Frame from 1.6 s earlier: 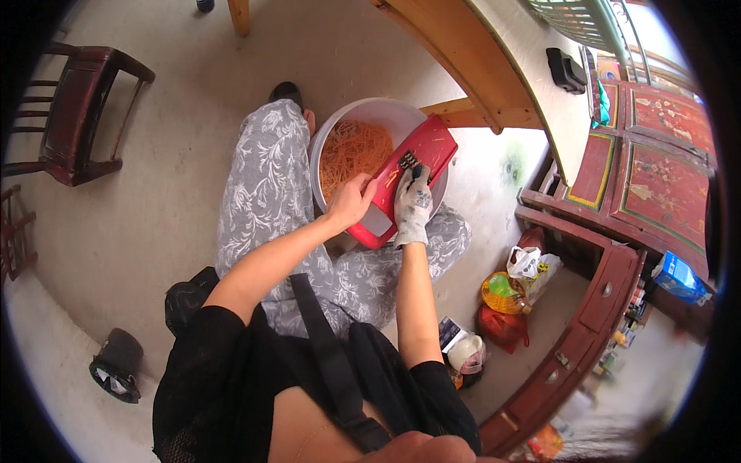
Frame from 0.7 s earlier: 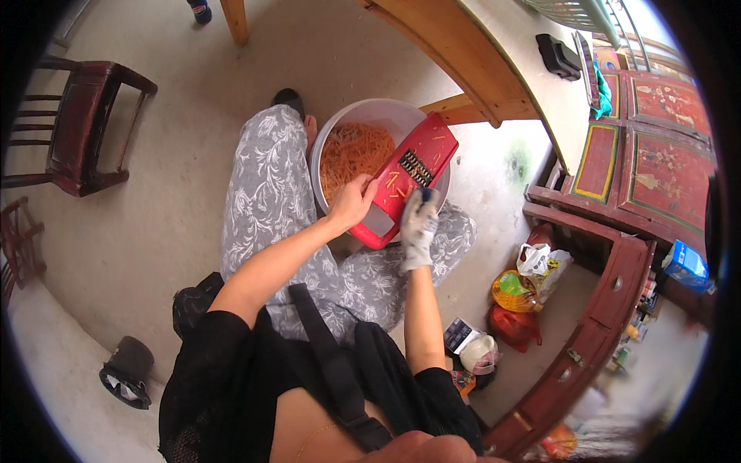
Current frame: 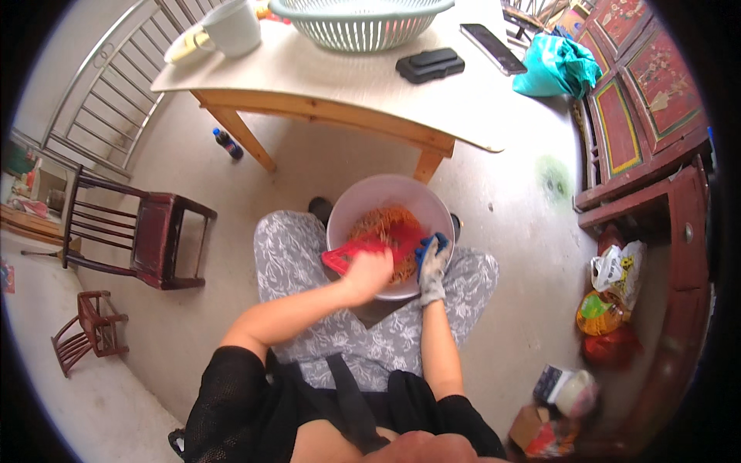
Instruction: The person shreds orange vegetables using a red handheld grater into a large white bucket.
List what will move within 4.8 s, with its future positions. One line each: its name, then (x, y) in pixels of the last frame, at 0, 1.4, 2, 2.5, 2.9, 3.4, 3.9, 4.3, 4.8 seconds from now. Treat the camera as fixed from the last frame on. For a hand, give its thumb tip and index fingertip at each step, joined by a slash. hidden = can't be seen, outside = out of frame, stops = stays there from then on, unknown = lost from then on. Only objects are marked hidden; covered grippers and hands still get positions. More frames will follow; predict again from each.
red handheld grater: (370, 248) (395, 247) (402, 236) (420, 235) (402, 236) (396, 233) (399, 231) (397, 227) (395, 240)
sweet potato with orange flesh: hidden hidden hidden outside (435, 227) (396, 256) hidden hidden hidden
left hand: (377, 267)/(379, 260) (368, 258)/(378, 260) (380, 252)/(388, 253) (391, 257)/(391, 253) (382, 257)/(377, 241) (373, 260)/(368, 243) (369, 262)/(365, 243) (368, 262)/(366, 245) (370, 263)/(371, 249)
right hand: (435, 238)/(437, 236) (394, 18)/(403, 8) (389, 27)/(403, 16) outside (424, 226)/(443, 206) (381, 255)/(394, 238) (383, 236)/(395, 227) (387, 222)/(397, 217) (398, 207)/(409, 200)

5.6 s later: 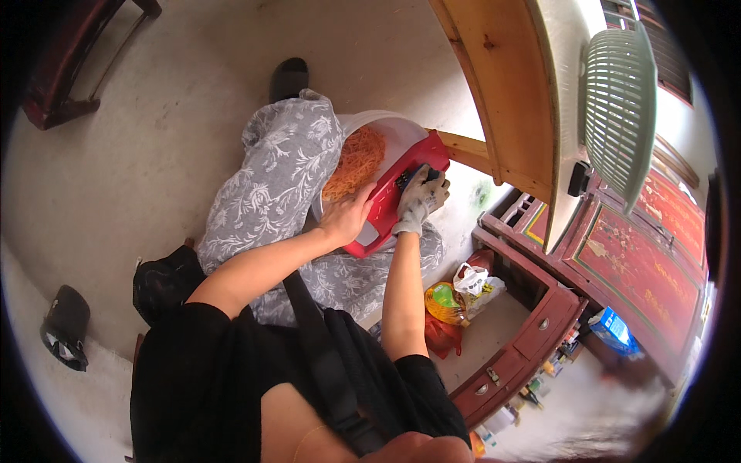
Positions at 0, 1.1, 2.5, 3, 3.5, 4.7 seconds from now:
sweet potato with orange flesh: hidden hidden (381, 212) (406, 217) (419, 187) (403, 210)
left hand: (370, 204)/(372, 183) (364, 200)/(365, 181) (360, 195)/(363, 177) (360, 193)/(361, 175) (363, 196)/(363, 179) (367, 199)/(367, 181)
right hand: (426, 170)/(437, 175) (413, 170)/(425, 174) (393, 216)/(418, 205) (411, 224)/(420, 214) (413, 194)/(431, 183) (399, 216)/(420, 204)

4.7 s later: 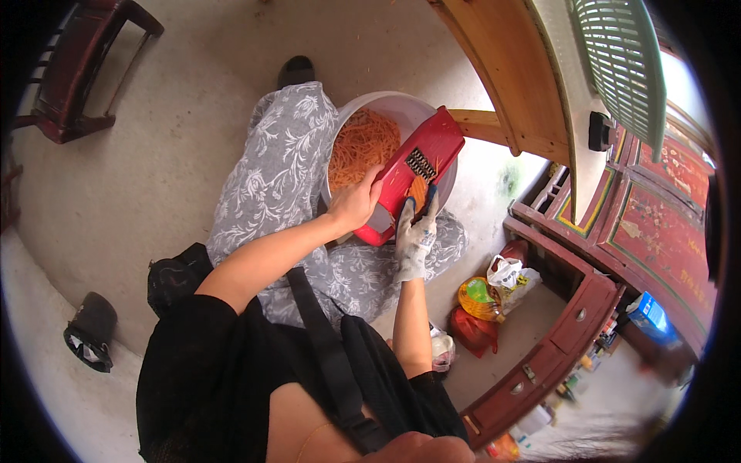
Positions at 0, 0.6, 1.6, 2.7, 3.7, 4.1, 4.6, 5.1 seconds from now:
sweet potato with orange flesh: (418, 193) (422, 176) (412, 178) (418, 190) (440, 163) (412, 177) (435, 161) (409, 183)
right hand: (414, 200)/(435, 185) (416, 185)/(437, 171) (412, 175)/(434, 164) (421, 187)/(440, 178) (433, 172)/(446, 167) (416, 176)/(430, 167) (427, 164)/(440, 161) (407, 190)/(426, 180)

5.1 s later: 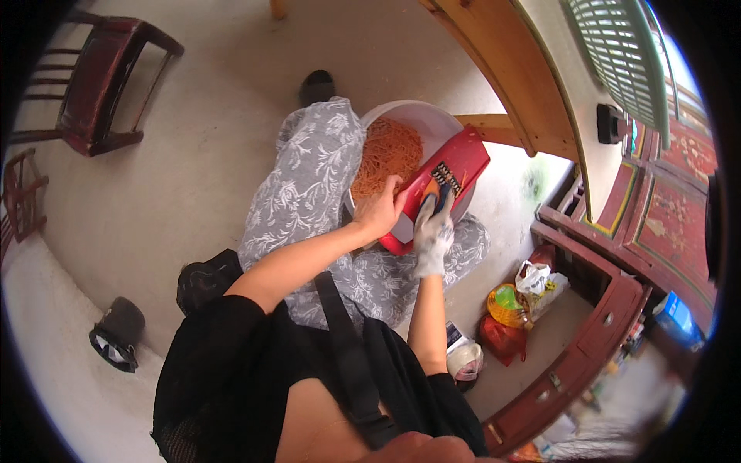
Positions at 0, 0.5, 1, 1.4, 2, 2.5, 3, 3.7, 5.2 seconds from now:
red handheld grater: (433, 185) (434, 188) (433, 187) (433, 187) (436, 191) (440, 200) (430, 181) stops
sweet potato with orange flesh: (432, 191) (445, 188) (451, 187) (445, 188) (470, 161) (447, 206) (437, 186) (461, 166) (426, 190)
right hand: (430, 198)/(448, 188) (444, 186)/(459, 181) (445, 190)/(459, 194) (441, 187)/(454, 188) (456, 170)/(466, 175) (446, 207)/(460, 203) (437, 192)/(453, 182) (452, 170)/(462, 168) (432, 185)/(445, 182)

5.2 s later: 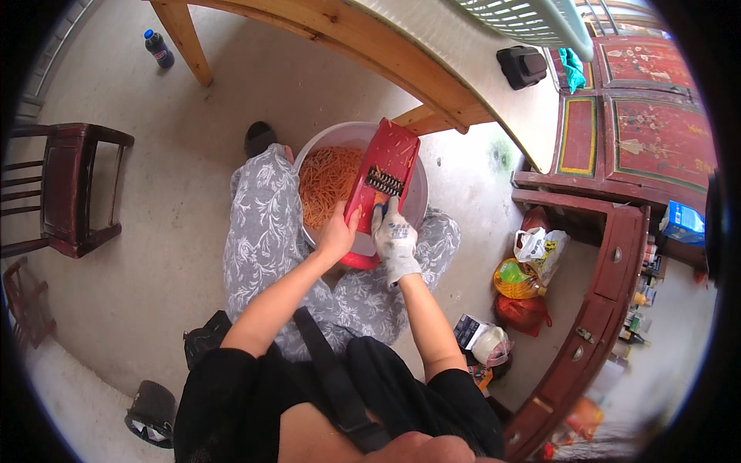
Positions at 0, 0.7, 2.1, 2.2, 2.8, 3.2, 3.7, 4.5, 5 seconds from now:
red handheld grater: (382, 190) (374, 186) (345, 211) (349, 213) (375, 190) (376, 191) (387, 192) (391, 202) (391, 198)
sweet potato with orange flesh: (381, 203) (381, 190) (429, 225) (429, 225) (420, 219) (397, 218) (392, 206) (400, 208) (406, 172)
left hand: (357, 209)/(351, 203) (351, 203)/(345, 200) (341, 231)/(356, 234) (343, 232)/(359, 236) (350, 200)/(344, 200) (353, 204)/(346, 196) (356, 207)/(355, 205) (369, 212)/(368, 212) (368, 209)/(366, 210)
right hand: (385, 196)/(398, 189) (381, 188)/(400, 176) (440, 229)/(425, 244) (439, 229)/(425, 244) (433, 227)/(420, 215) (392, 218)/(404, 206) (386, 207)/(400, 194) (395, 197)/(404, 189) (403, 169)/(409, 170)

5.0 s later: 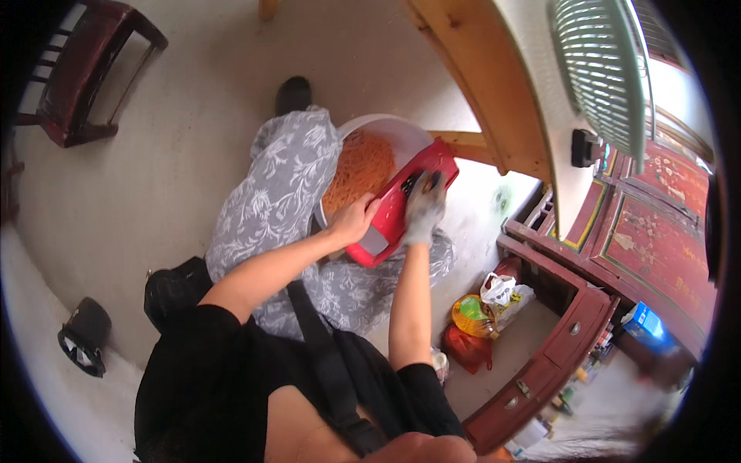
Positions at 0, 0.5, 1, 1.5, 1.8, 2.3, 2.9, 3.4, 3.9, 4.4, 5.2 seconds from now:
right hand: (427, 178)/(430, 181) (396, 204)/(404, 207) (418, 178)/(429, 180) (411, 188)/(421, 188) (400, 196)/(412, 193) (414, 190)/(423, 187) (415, 188)/(421, 186) (399, 193)/(408, 191) (423, 175)/(433, 176) (404, 187)/(412, 185) (422, 177)/(428, 178)

